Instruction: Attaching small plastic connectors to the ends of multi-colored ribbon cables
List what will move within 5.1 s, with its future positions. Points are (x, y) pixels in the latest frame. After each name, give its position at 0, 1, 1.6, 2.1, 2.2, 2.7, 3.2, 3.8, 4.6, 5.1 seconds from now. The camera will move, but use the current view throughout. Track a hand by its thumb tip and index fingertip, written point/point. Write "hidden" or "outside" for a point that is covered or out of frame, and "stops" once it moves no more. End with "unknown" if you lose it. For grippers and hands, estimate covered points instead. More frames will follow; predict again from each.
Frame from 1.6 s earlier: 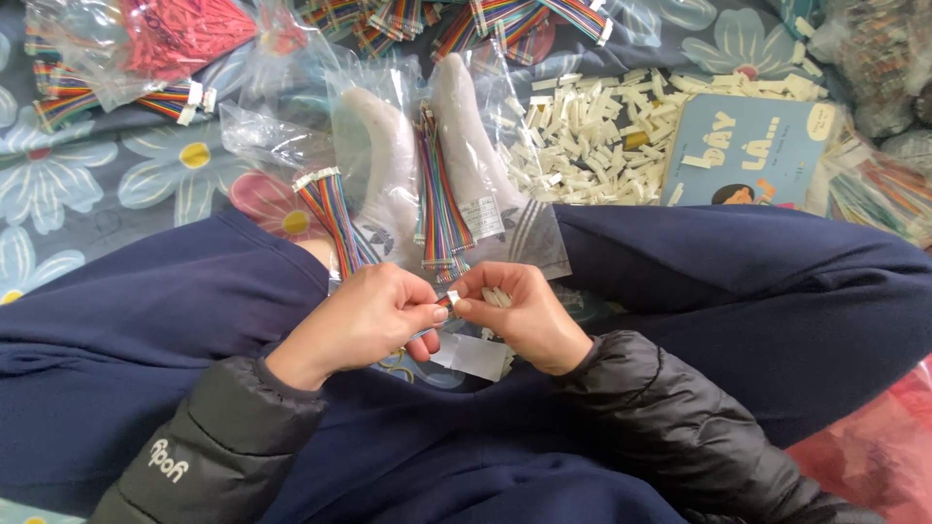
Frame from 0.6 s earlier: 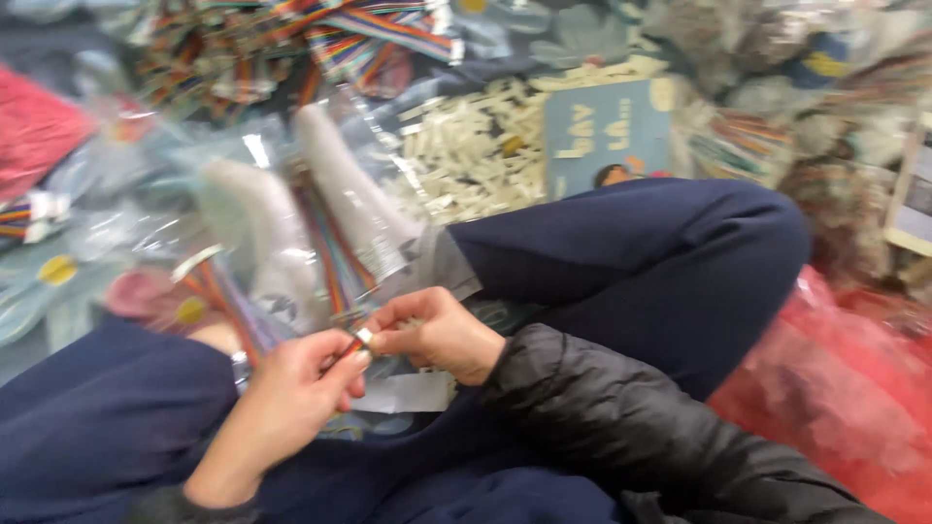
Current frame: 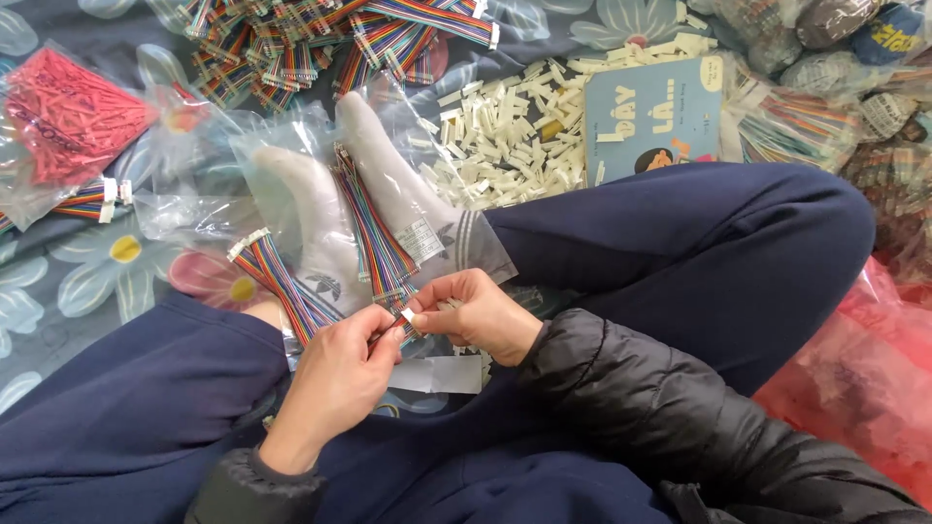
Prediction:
rainbow ribbon cable: (384, 333) (318, 315) (226, 281) stops
rainbow ribbon cable: hidden hidden (364, 235) (344, 234) (332, 245) (333, 263) (361, 355) (368, 367) (355, 376) (346, 373)
white plastic connector: (408, 314) (362, 283) (224, 224) stops
left hand: (395, 338)/(393, 351) (352, 305)/(363, 312) (380, 292)/(372, 312) (403, 294)/(420, 315) (402, 291)/(414, 306) (359, 267)/(375, 267) (375, 288)/(387, 308) (406, 298)/(411, 304) (403, 316)/(406, 336) (398, 318)/(401, 331)
right hand: (419, 323)/(415, 320) (405, 302)/(406, 297) (408, 272)/(406, 283) (405, 318)/(408, 326) (399, 320)/(405, 330) (394, 331)/(405, 338) (403, 282)/(392, 286) (413, 256)/(390, 275) (403, 293)/(378, 274) (405, 308)/(384, 291)

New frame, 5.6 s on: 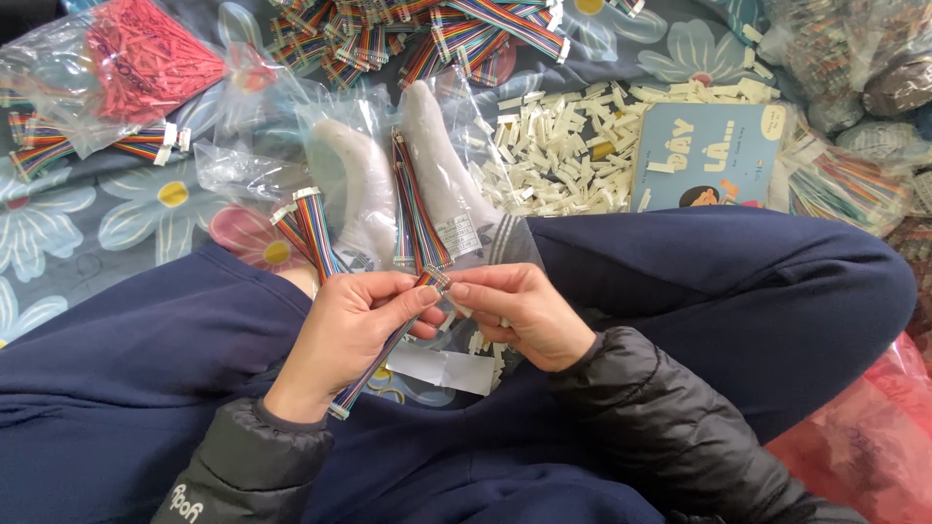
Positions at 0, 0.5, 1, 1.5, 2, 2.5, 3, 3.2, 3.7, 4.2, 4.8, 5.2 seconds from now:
rainbow ribbon cable: (387, 346) (392, 361) (379, 367) (374, 362) (371, 360) (372, 361) (373, 359) (373, 360) (372, 363) (371, 363) (373, 362) (375, 351)
handful of white plastic connectors: hidden hidden (514, 319) (513, 320) (500, 298) (498, 301) (498, 304) (498, 303) (495, 300) stops
white plastic connector: (446, 288) (449, 293) (453, 299) (451, 303) (449, 304) stops
left hand: (437, 293)/(441, 306) (448, 307)/(447, 321) (444, 337)/(441, 346) (442, 335)/(439, 344) (437, 336)/(431, 344) (436, 340)/(431, 347) (435, 340)/(426, 346) (435, 340)/(425, 346) (433, 341)/(428, 347) (432, 337)/(433, 344) (426, 337)/(430, 356) (427, 331)/(430, 358)
right hand: (462, 294)/(446, 282) (455, 293)/(439, 284) (466, 310)/(450, 299) (467, 312)/(453, 300) (465, 319)/(455, 306) (465, 321)/(457, 311) (464, 320)/(454, 309) (463, 323)/(454, 313) (460, 323)/(456, 312) (449, 322)/(451, 313) (453, 326)/(451, 319) (449, 320)/(449, 314)

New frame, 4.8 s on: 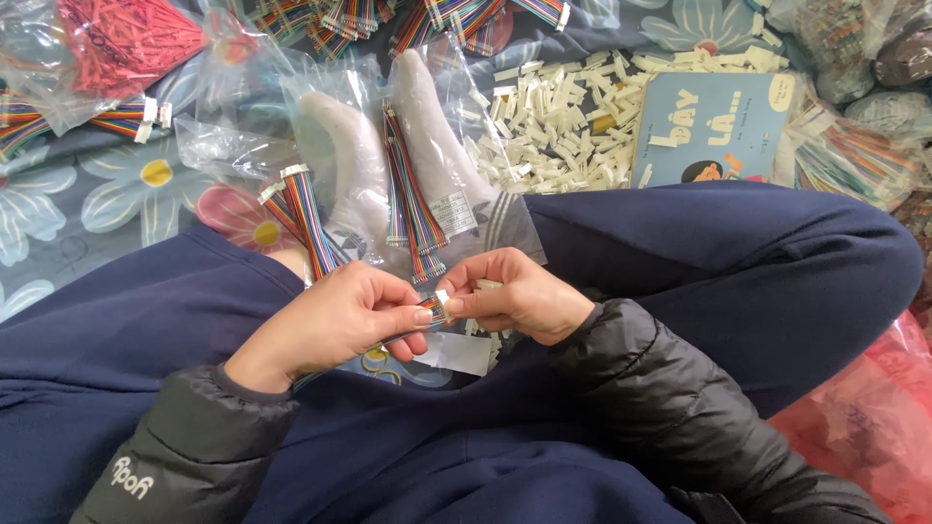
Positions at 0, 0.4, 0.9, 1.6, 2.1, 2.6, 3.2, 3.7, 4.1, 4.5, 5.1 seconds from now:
rainbow ribbon cable: (367, 346) (370, 334) (367, 335) (380, 306) (379, 303) (365, 319) (290, 267) (288, 232) stops
rainbow ribbon cable: hidden hidden hidden hidden hidden hidden (415, 207) (403, 201) (409, 200) (389, 203) (369, 251)
white plastic connector: (441, 297) (441, 291) (442, 291) (446, 271) (441, 273) (440, 274) (313, 182) (267, 159) stops
left hand: (421, 321)/(426, 340) (422, 314)/(425, 342) (420, 312)/(427, 341) (423, 298)/(423, 297) (419, 302)/(414, 308) (426, 292)/(423, 317) (309, 235)/(307, 213) (432, 254)/(413, 245) (428, 282)/(423, 314) (434, 278)/(454, 273) (330, 196)/(356, 193)
right hand: (450, 309)/(447, 302) (446, 303)/(445, 296) (442, 301)/(444, 296) (452, 278)/(451, 278) (446, 282)/(446, 278) (440, 281)/(441, 276) (459, 245)/(452, 254) (467, 236)/(445, 242) (449, 270)/(438, 281) (443, 293)/(441, 301) (427, 322)/(429, 324)

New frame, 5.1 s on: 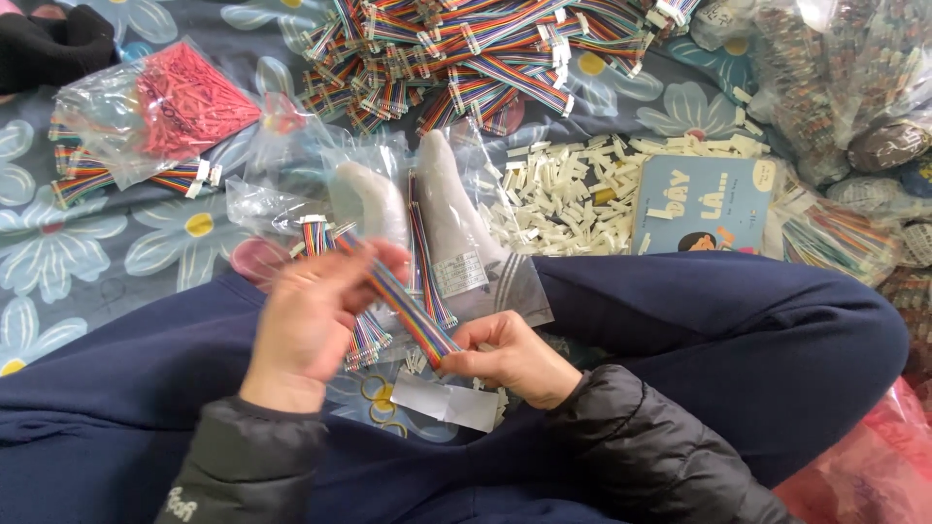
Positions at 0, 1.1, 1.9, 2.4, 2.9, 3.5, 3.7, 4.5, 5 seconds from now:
rainbow ribbon cable: (398, 298) (434, 375) (435, 354) (447, 383) (451, 388) (453, 387) (455, 387) (434, 381) (430, 384)
left hand: (370, 249)/(391, 247) (466, 323)/(470, 349) (470, 319)/(464, 355) (472, 321)/(472, 346) (475, 329)/(477, 341) (485, 332)/(486, 345) (482, 333)/(483, 349) (474, 322)/(477, 336) (467, 328)/(468, 342)
right hand: (444, 366)/(445, 368) (477, 304)/(469, 307) (477, 307)/(470, 305) (474, 299)/(467, 313) (470, 309)/(461, 315) (468, 307)/(464, 318) (470, 304)/(466, 315) (469, 298)/(457, 310) (499, 287)/(460, 271)

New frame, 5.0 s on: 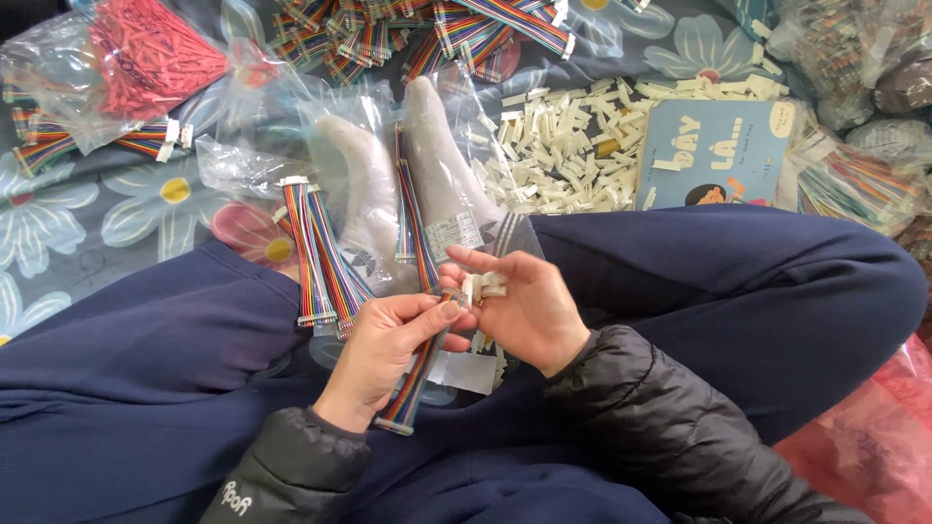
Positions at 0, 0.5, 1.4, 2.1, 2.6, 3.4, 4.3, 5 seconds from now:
rainbow ribbon cable: (419, 364) (402, 357) (373, 362) (373, 364) (370, 366) (375, 349) (374, 342) (370, 317)
handful of white plastic connectors: (486, 285) (473, 282) hidden (489, 304) (489, 302) (494, 297) (486, 301) (491, 286)
white plastic connector: (466, 291) (451, 285) (447, 308) (444, 309) (441, 312) (446, 303) (443, 302) (451, 284)
left hand: (456, 304)/(458, 318) (446, 305)/(451, 317) (440, 336)/(434, 350) (431, 342)/(429, 354) (430, 338)/(429, 351) (421, 331)/(429, 355) (430, 326)/(433, 358) (441, 308)/(420, 318)
right hand: (489, 258)/(448, 242) (461, 290)/(443, 261) (463, 312)/(451, 306) (458, 322)/(453, 319) (451, 324)/(450, 319) (446, 313)/(448, 307) (444, 312)/(449, 309) (452, 295)/(452, 293)

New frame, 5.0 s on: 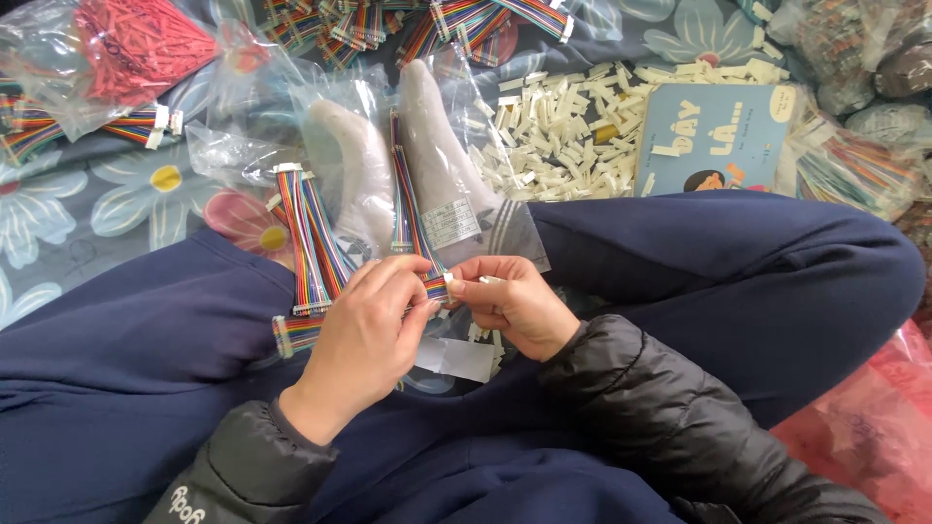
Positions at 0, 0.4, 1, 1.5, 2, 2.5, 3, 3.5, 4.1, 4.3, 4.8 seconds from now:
rainbow ribbon cable: (364, 311) (365, 320) (306, 248) stops
rainbow ribbon cable: hidden (413, 215) (406, 204) (415, 206) (407, 216) (383, 236) (413, 350) (420, 354) (394, 358) (391, 366) (371, 364)
handful of white plastic connectors: (489, 279) (488, 278) hidden hidden hidden hidden hidden hidden (486, 288) (477, 295) hidden
white plastic connector: (447, 278) (446, 275) (304, 175) stops
white plastic connector: hidden hidden hidden hidden hidden hidden hidden hidden (462, 266) (449, 274) (449, 300)
left hand: (438, 302)/(416, 313) (448, 305)/(427, 318) (446, 286)/(411, 278) (444, 281)/(419, 283) (449, 267)/(450, 290) (385, 209)/(401, 216) (451, 282)/(456, 291) (457, 283)/(460, 302) (449, 298)/(448, 319) (454, 313)/(451, 332) (443, 337)/(438, 352)
right hand: (450, 288)/(450, 286) (450, 283)/(448, 283) (474, 245)/(462, 250) (450, 274)/(443, 287) (441, 306)/(443, 314) (439, 313)/(450, 322) (463, 258)/(451, 264) (467, 250)/(443, 263) (468, 268)/(447, 250) (455, 280)/(437, 256) (463, 310)/(456, 303)

